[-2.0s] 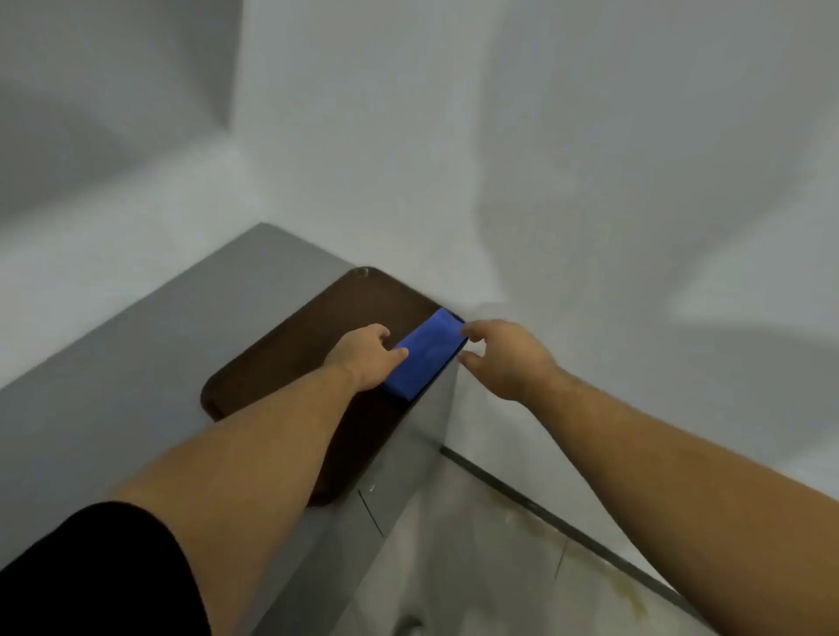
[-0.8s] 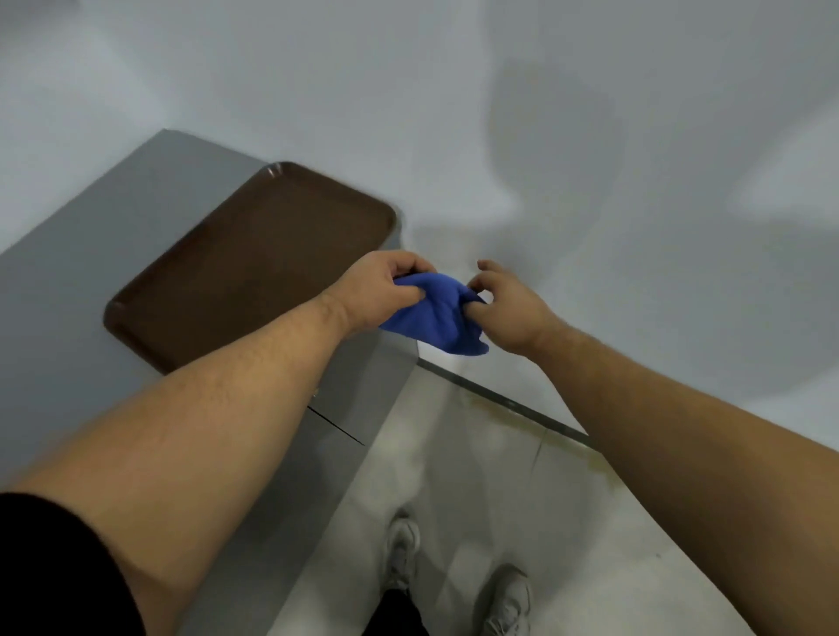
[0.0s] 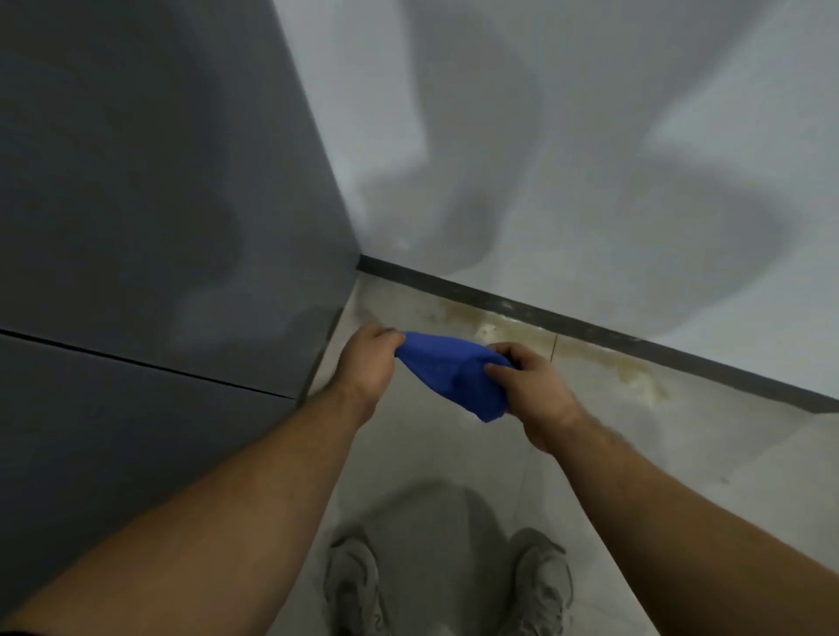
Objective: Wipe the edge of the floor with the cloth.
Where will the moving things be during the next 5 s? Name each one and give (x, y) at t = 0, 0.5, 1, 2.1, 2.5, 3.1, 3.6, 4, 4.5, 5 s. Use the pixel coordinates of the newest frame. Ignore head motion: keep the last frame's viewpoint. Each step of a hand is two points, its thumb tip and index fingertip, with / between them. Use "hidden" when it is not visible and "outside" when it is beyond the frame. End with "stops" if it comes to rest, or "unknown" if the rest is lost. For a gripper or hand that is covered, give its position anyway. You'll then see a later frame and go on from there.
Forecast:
blue cloth: (456, 370) (447, 374) (448, 382) (448, 352) (430, 327) (425, 321) (443, 337) (470, 343) (477, 338) (466, 338)
left hand: (394, 338)/(403, 342) (420, 386)/(415, 367) (423, 364)/(423, 362) (404, 340)/(396, 316) (403, 337)/(396, 312) (407, 339)/(393, 311) (406, 340)/(395, 312) (408, 341)/(400, 315) (433, 348)/(427, 320) (434, 347)/(427, 319)
right hand: (490, 368)/(479, 358) (475, 393)/(465, 385) (470, 375)/(470, 368) (443, 367)/(443, 341) (419, 336)/(423, 310) (414, 323)/(411, 300) (432, 342)/(433, 315) (454, 342)/(464, 319) (464, 335)/(471, 313) (457, 338)/(453, 316)

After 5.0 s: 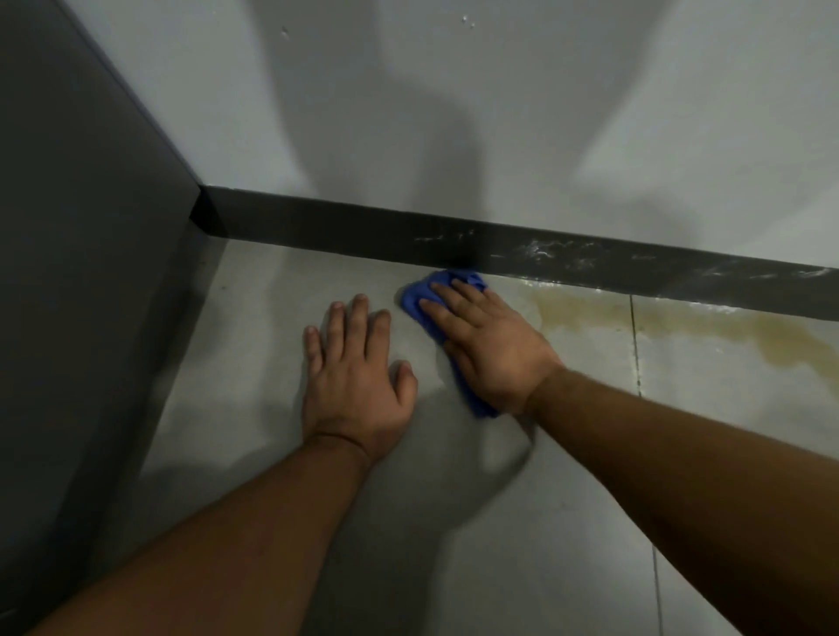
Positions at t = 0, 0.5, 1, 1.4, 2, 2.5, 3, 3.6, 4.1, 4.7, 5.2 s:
blue cloth: (463, 334) (476, 300) (502, 263) (473, 251) (455, 256) (489, 282) (526, 290) (470, 313) (540, 305) (552, 284) (568, 293)
left hand: (403, 365)/(378, 310) (404, 365)/(378, 313) (406, 362)/(379, 309) (405, 365)/(380, 314) (405, 366)/(380, 315) (402, 367)/(376, 315) (402, 365)/(378, 315) (437, 367)/(421, 326) (452, 367)/(432, 323) stops
right hand: (447, 338)/(430, 294) (459, 319)/(437, 294) (479, 293)/(470, 273) (443, 270)/(430, 260) (433, 267)/(426, 258) (471, 292)/(465, 275) (502, 302)/(494, 286) (455, 324)/(434, 278) (534, 321)/(509, 284) (538, 300)/(523, 270) (550, 305)/(534, 276)

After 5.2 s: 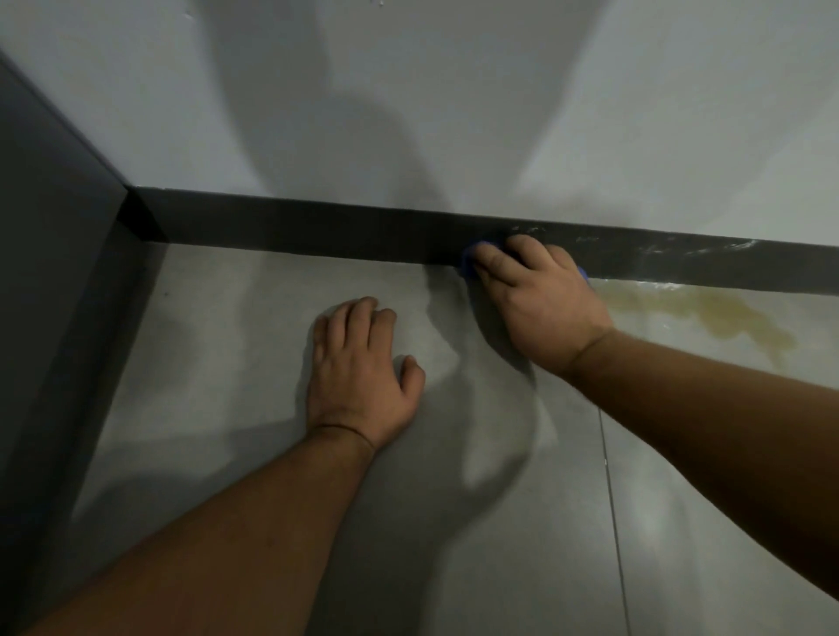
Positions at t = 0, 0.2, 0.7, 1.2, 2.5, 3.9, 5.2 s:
blue cloth: (516, 278) (495, 249) (509, 274) (516, 356) (558, 372) (590, 333) (633, 341)
left hand: (408, 361)/(386, 320) (407, 361)/(385, 320) (408, 363)/(386, 320) (411, 360)/(385, 320) (508, 357)/(490, 310) (556, 363)/(535, 308) (577, 359)/(548, 309)
right hand: (500, 291)/(484, 263) (465, 255)/(447, 231) (495, 286)/(476, 259) (489, 367)/(471, 320) (524, 371)/(518, 325) (567, 328)/(567, 282) (614, 327)/(615, 288)

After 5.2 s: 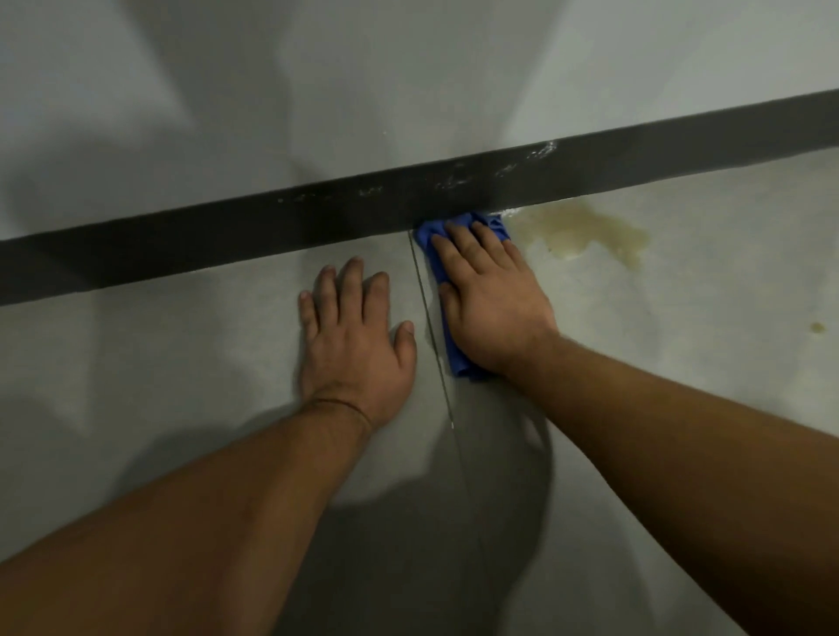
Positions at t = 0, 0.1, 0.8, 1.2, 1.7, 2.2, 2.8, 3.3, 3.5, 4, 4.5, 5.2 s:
blue cloth: (469, 286) (472, 281) (527, 276) (532, 264) (528, 263) (528, 298) (605, 310) (586, 286) (632, 276) (604, 280) (572, 253) (494, 272)
left hand: (407, 323)/(375, 275) (405, 323)/(375, 277) (438, 324)/(418, 267) (439, 324)/(417, 267) (440, 324)/(418, 267) (440, 326)/(419, 268) (440, 329)/(418, 273) (440, 328)/(417, 272) (440, 329)/(418, 272) (440, 329)/(418, 273) (442, 328)/(417, 271) (417, 325)/(396, 270)
right hand: (440, 278)/(441, 233) (442, 271)/(446, 226) (502, 269)/(502, 222) (507, 246)/(519, 207) (511, 241)/(512, 208) (501, 294)/(502, 246) (577, 298)/(586, 251) (560, 285)/(559, 235) (606, 260)/(620, 218) (587, 268)/(589, 228) (560, 231)/(570, 202) (482, 253)/(483, 218)

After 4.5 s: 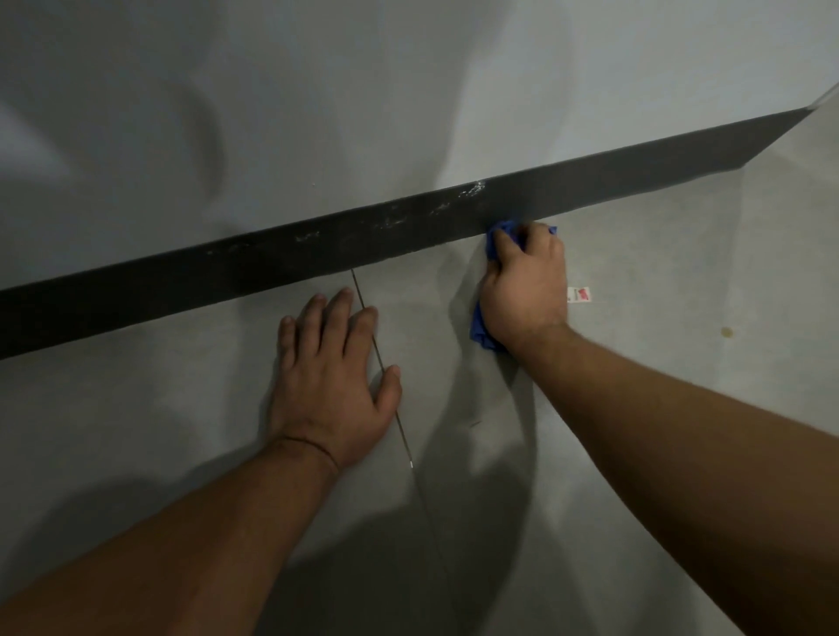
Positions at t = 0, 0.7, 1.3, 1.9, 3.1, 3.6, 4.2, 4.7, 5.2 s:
blue cloth: (511, 281) (440, 305) (424, 307) (439, 248) (411, 267) (393, 280) (336, 290) (235, 331) (198, 335)
left hand: (393, 368)/(364, 310) (366, 368)/(342, 312) (328, 384)/(307, 329) (330, 384)/(308, 331) (329, 383)/(307, 328) (302, 385)/(284, 334) (208, 399)/(179, 351) (204, 397)/(178, 345) (207, 389)/(172, 337)
right hand: (499, 262)/(505, 233) (426, 288)/(424, 253) (410, 292)/(414, 257) (485, 202)/(494, 195) (443, 221)/(450, 218) (425, 230)/(433, 222) (365, 239)/(377, 234) (263, 271)/(262, 263) (212, 278)/(212, 271)

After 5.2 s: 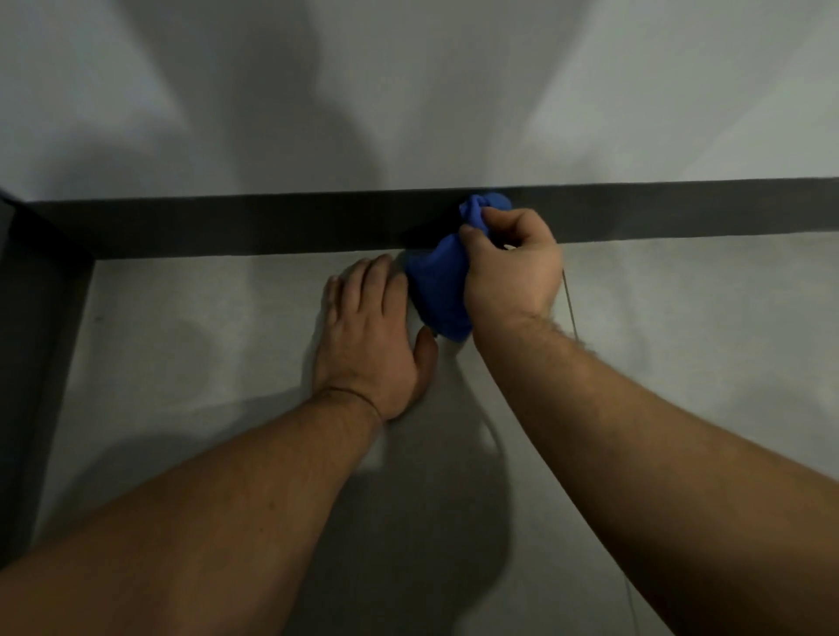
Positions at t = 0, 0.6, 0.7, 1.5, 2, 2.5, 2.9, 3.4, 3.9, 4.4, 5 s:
blue cloth: (452, 270) (441, 282) (463, 291) (502, 301) (550, 312) (582, 320) (588, 337) (624, 289) (649, 273) (632, 269) (543, 281)
left hand: (429, 323)/(395, 269) (399, 323)/(373, 273) (400, 324)/(374, 275) (399, 322)/(375, 275) (399, 328)/(376, 278) (400, 329)/(375, 280) (539, 355)/(529, 304) (663, 321)/(654, 258) (677, 314)/(690, 257) (660, 308)/(656, 241) (560, 310)/(563, 243)
right hand: (469, 221)/(478, 214) (460, 232)/(460, 220) (477, 250)/(472, 237) (505, 270)/(498, 243) (542, 294)/(542, 250) (559, 304)/(577, 258) (658, 314)/(649, 271) (712, 340)/(709, 302) (713, 343)/(715, 304) (715, 345)/(719, 304) (686, 334)/(680, 302)

